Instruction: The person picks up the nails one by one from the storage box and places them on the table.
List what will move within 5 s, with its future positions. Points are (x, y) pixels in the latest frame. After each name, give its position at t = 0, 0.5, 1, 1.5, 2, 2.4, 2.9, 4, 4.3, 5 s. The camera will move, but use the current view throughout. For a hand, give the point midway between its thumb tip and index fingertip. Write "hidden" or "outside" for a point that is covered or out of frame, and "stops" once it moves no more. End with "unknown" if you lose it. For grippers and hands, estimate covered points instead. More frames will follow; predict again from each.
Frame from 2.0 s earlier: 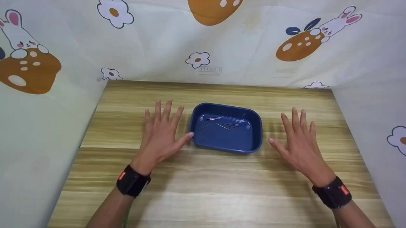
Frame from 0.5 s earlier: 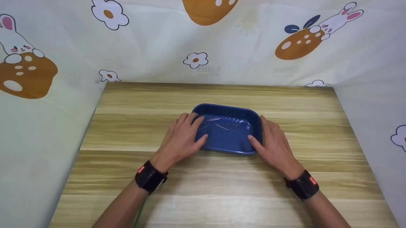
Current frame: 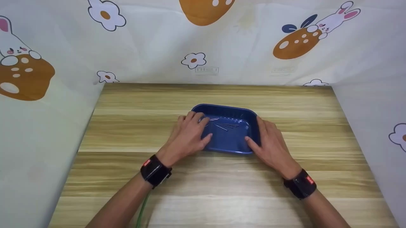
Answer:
left hand: (207, 128) (213, 128) (219, 129) (222, 130) (223, 131) (222, 131) (220, 129) (221, 129) (219, 129) (207, 120)

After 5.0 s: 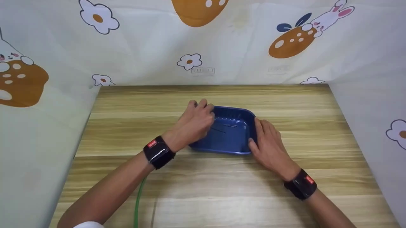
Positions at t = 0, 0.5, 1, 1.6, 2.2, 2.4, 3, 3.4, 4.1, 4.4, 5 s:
thin metal nail: hidden hidden hidden (181, 123) (174, 132) (173, 136) (172, 141) (172, 141) (174, 140) hidden hidden
left hand: (205, 121) (191, 119) (179, 119) (171, 124) (165, 133) (163, 137) (162, 141) (161, 143) (169, 138) (171, 134) (182, 129)

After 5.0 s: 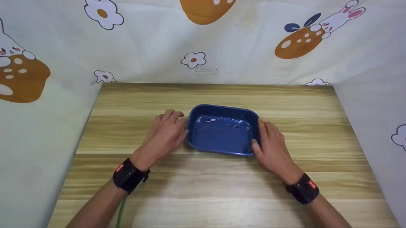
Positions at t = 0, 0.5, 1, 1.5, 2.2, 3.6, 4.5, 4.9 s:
left hand: (184, 128) (195, 126) (209, 123) (216, 125) (219, 129) (218, 131) (217, 131) (208, 122)

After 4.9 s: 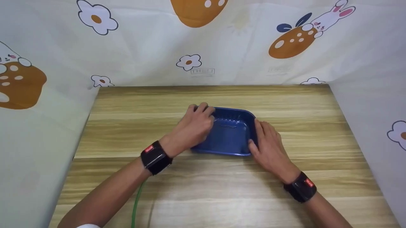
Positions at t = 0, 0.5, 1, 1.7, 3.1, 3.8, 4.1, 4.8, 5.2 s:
thin metal nail: hidden hidden (186, 123) (179, 134) (173, 150) (174, 147) hidden hidden hidden
left hand: (205, 123) (188, 118) (177, 123) (171, 134) (161, 151) (170, 144) (175, 139) (188, 133) (196, 132)

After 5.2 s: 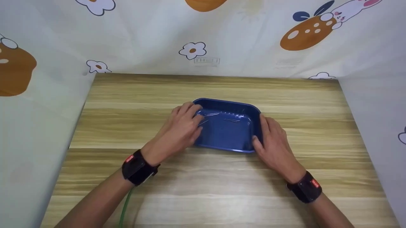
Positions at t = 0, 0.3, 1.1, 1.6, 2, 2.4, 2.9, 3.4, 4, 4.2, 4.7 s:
left hand: (198, 126) (204, 125) (216, 119) (220, 119) (224, 122) (226, 125) (225, 126) (225, 128) (226, 128) stops

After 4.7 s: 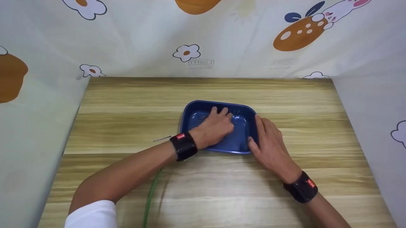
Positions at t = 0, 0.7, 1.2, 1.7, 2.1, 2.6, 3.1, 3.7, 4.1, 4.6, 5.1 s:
thin metal nail: hidden hidden hidden hidden hidden hidden hidden (185, 119) (175, 121) (166, 125) (164, 126)
left hand: (224, 130) (225, 132) (224, 134) (221, 131) (214, 128) (202, 124) (189, 121) (174, 120) (165, 123) (157, 125) (156, 125)

